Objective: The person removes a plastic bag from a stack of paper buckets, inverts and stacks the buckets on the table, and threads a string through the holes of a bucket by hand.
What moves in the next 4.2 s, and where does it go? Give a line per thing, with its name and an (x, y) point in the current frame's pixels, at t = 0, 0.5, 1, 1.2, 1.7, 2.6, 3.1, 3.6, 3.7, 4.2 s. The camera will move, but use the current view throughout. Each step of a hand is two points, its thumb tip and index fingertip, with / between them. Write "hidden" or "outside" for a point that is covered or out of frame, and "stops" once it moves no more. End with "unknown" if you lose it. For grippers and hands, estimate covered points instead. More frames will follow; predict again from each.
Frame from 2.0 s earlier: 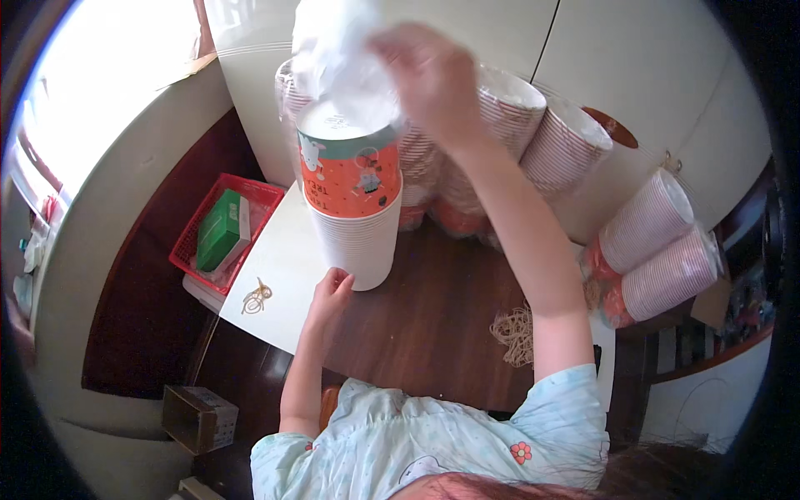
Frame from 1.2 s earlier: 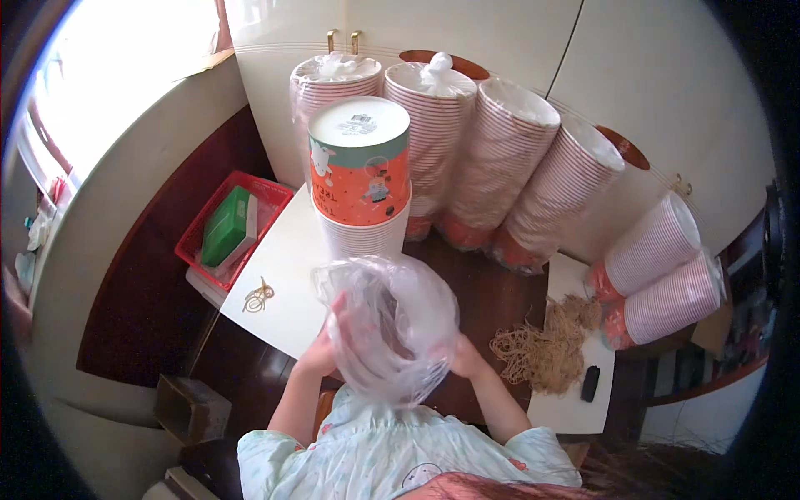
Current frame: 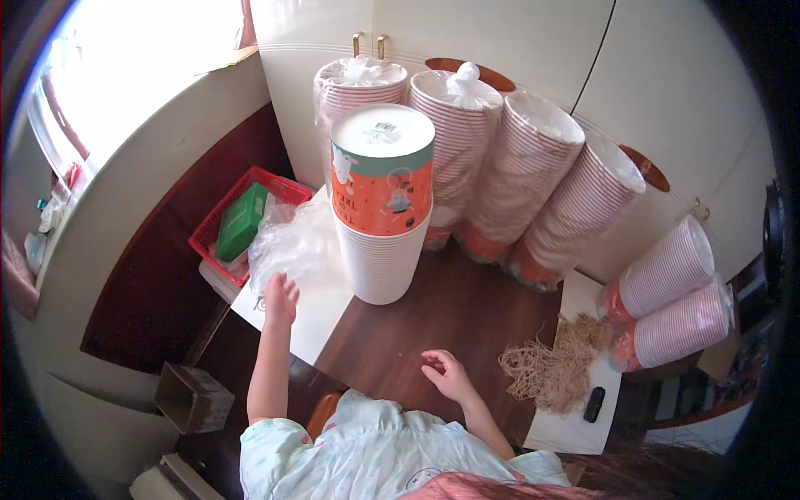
short stack of orange paper buckets: (382, 177) (382, 177) (387, 170) (380, 136) (540, 199) (483, 264) stops
tall stack of orange paper buckets: (381, 272) (381, 272) (381, 272) (381, 272) (381, 272) (387, 252) (394, 254) (402, 223) stops
orange paper bucket with white interior: hidden hidden hidden hidden (387, 212) (379, 211) (392, 208) (404, 207) (402, 207) (404, 169)
left hand: (285, 269)/(283, 265) (324, 204)/(334, 201) (322, 193)/(340, 186) (313, 167)/(335, 156) (448, 232)/(435, 183) (399, 307)/(392, 288) (367, 276)/(351, 246) (359, 243)/(348, 215) (355, 228)/(352, 203) (334, 203)/(343, 161)
right hand: (424, 367)/(425, 354) (407, 286)/(439, 244) (391, 255)/(437, 195) (396, 238)/(453, 166) (493, 300)/(548, 235) (467, 312)/(495, 295) (473, 307)/(506, 287) (425, 255)/(454, 216) (410, 251)/(445, 209) (422, 221)/(462, 169)

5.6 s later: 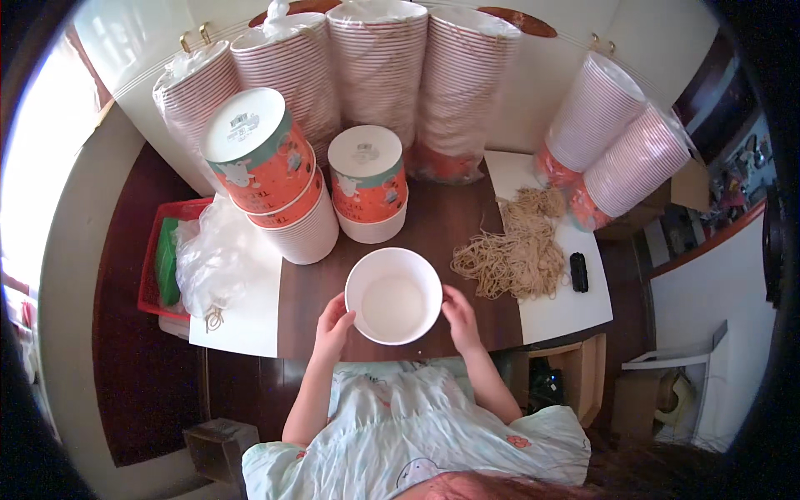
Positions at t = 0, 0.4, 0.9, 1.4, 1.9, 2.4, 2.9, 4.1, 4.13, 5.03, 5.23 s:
orange paper bucket with white interior: (394, 295) (402, 281) (406, 299) (418, 321) (417, 330) (414, 334) (414, 333) (422, 324) (427, 319) (430, 312) (429, 312)
left hand: (354, 312)/(348, 290) (359, 304)/(356, 280) (353, 302)/(354, 289) (372, 322)/(370, 310) (379, 289)/(383, 290) (387, 294)/(393, 289) (388, 291)/(391, 288) (386, 310)/(395, 286) (386, 310)/(393, 286) stops
right hand: (444, 302)/(443, 283) (449, 322)/(450, 289) (454, 282)/(448, 263) (428, 280)/(435, 277) (410, 287)/(421, 283) (404, 291)/(414, 287) (403, 292)/(413, 285) (404, 302)/(404, 296) (404, 306)/(403, 300) (399, 300)/(403, 293) (399, 301)/(402, 295)

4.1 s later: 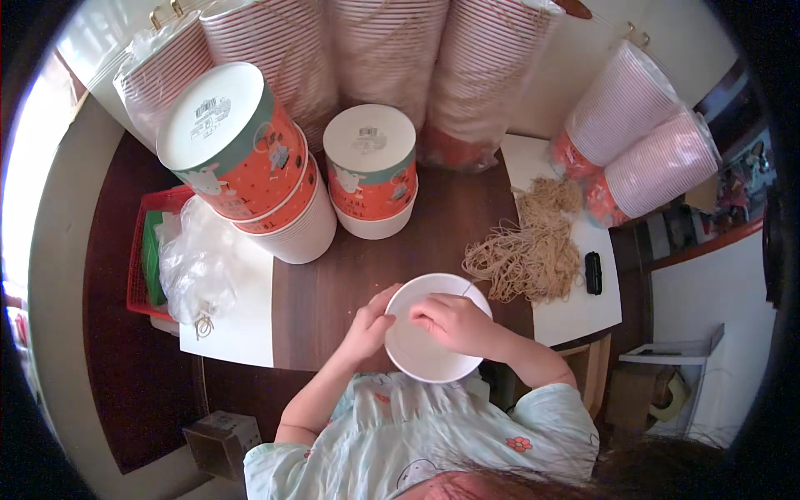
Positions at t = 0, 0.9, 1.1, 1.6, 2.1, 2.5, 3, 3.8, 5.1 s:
piece of tan string: (468, 289) (462, 282) (463, 281) (405, 309) (394, 315) (359, 314) (395, 310) (383, 306) (376, 311)
left hand: (392, 318)/(400, 290) (396, 325)/(396, 296) (393, 321)/(396, 296) (382, 313)/(392, 298) (382, 321)/(383, 311) (307, 306)/(312, 313) (391, 318)/(391, 309) (375, 303)/(375, 303) (365, 326)/(362, 316)
right hand: (416, 322)/(415, 316) (408, 309)/(411, 301) (408, 310)/(410, 302) (405, 313)/(411, 307) (399, 317)/(403, 309) (402, 320)/(401, 310) (405, 311)/(404, 310) (401, 316)/(399, 310) (389, 311)/(392, 308)

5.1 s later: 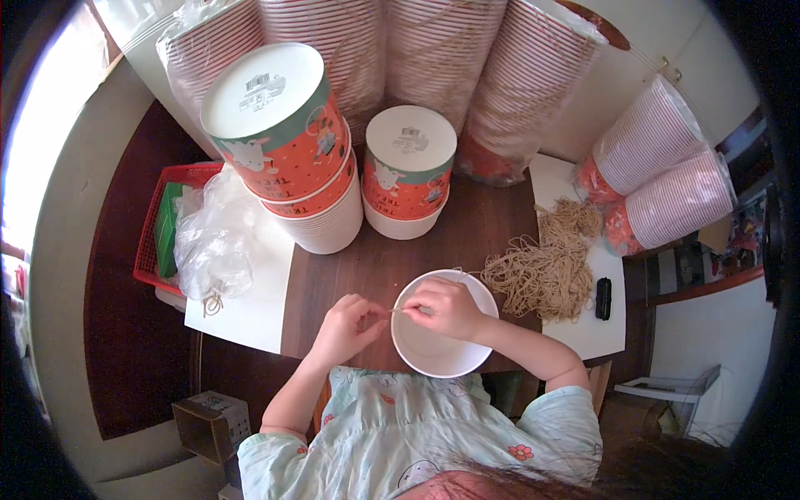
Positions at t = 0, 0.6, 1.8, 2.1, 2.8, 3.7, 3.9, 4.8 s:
left hand: (381, 323)/(379, 313) (382, 311)/(381, 305) (393, 312)/(391, 311) (387, 311)/(392, 311) (388, 315)/(395, 313) (366, 302)/(363, 303) (365, 300)/(361, 303) (389, 321)/(387, 310)

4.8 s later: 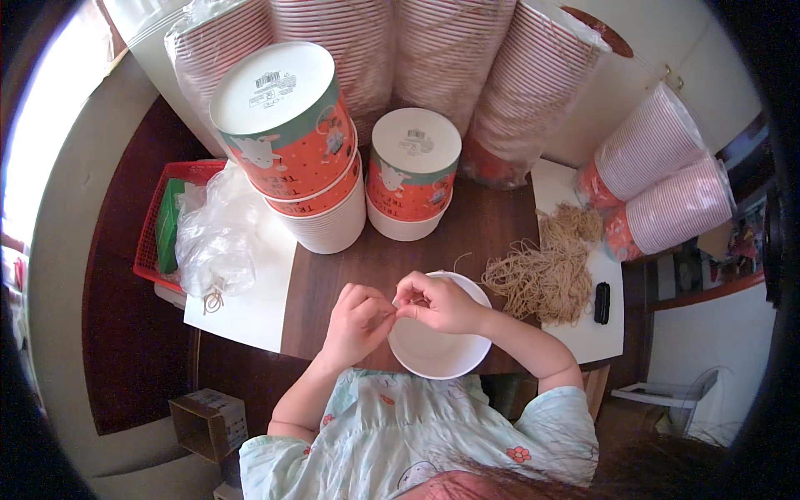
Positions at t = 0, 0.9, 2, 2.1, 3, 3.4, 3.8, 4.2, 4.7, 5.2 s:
orange paper bucket with white interior: (440, 325) (440, 325) (426, 307) (436, 316) (457, 301) (447, 290) (444, 289) (445, 289) (452, 290) (449, 285)
piece of tan string: (396, 310) (390, 303) (517, 309) (528, 311) (489, 287) (459, 299) (463, 300) (463, 300) (462, 299) (455, 291)
left hand: (392, 320)/(390, 309) (386, 316)/(383, 313) (377, 344)/(376, 344) (400, 378)/(401, 376) (423, 274)/(417, 268) (404, 308)/(394, 301) (404, 316)/(392, 308) (404, 317)/(392, 309) (409, 318)/(400, 311) (395, 304)/(397, 299)
right hand: (401, 313)/(403, 303) (397, 301)/(407, 287) (654, 282)/(636, 262) (633, 277)/(635, 256) (485, 288)/(484, 281) (427, 297)/(428, 289) (418, 298)/(423, 296) (414, 301)/(418, 298) stops

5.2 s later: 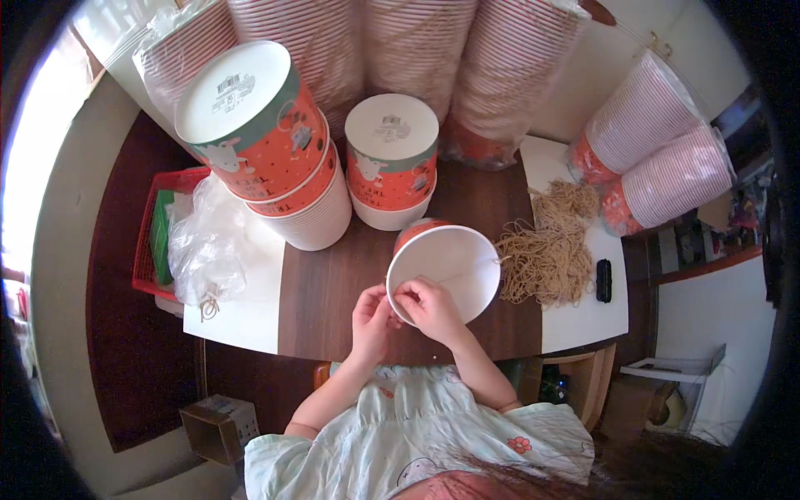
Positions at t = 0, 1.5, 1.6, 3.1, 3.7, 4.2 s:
orange paper bucket with white interior: (441, 272) (409, 251) stops
piece of tan string: (448, 279) (390, 283) (390, 282) (379, 291) (376, 297) (378, 291)
left hand: (387, 296)/(389, 291) (383, 290)/(386, 286) (382, 289)/(386, 286) (374, 291)/(365, 289) (371, 307)/(368, 298) (365, 297)/(369, 288)
right hand: (400, 295)/(403, 291) (397, 279)/(395, 274) (399, 278)/(397, 271) (383, 298)/(387, 287) stops

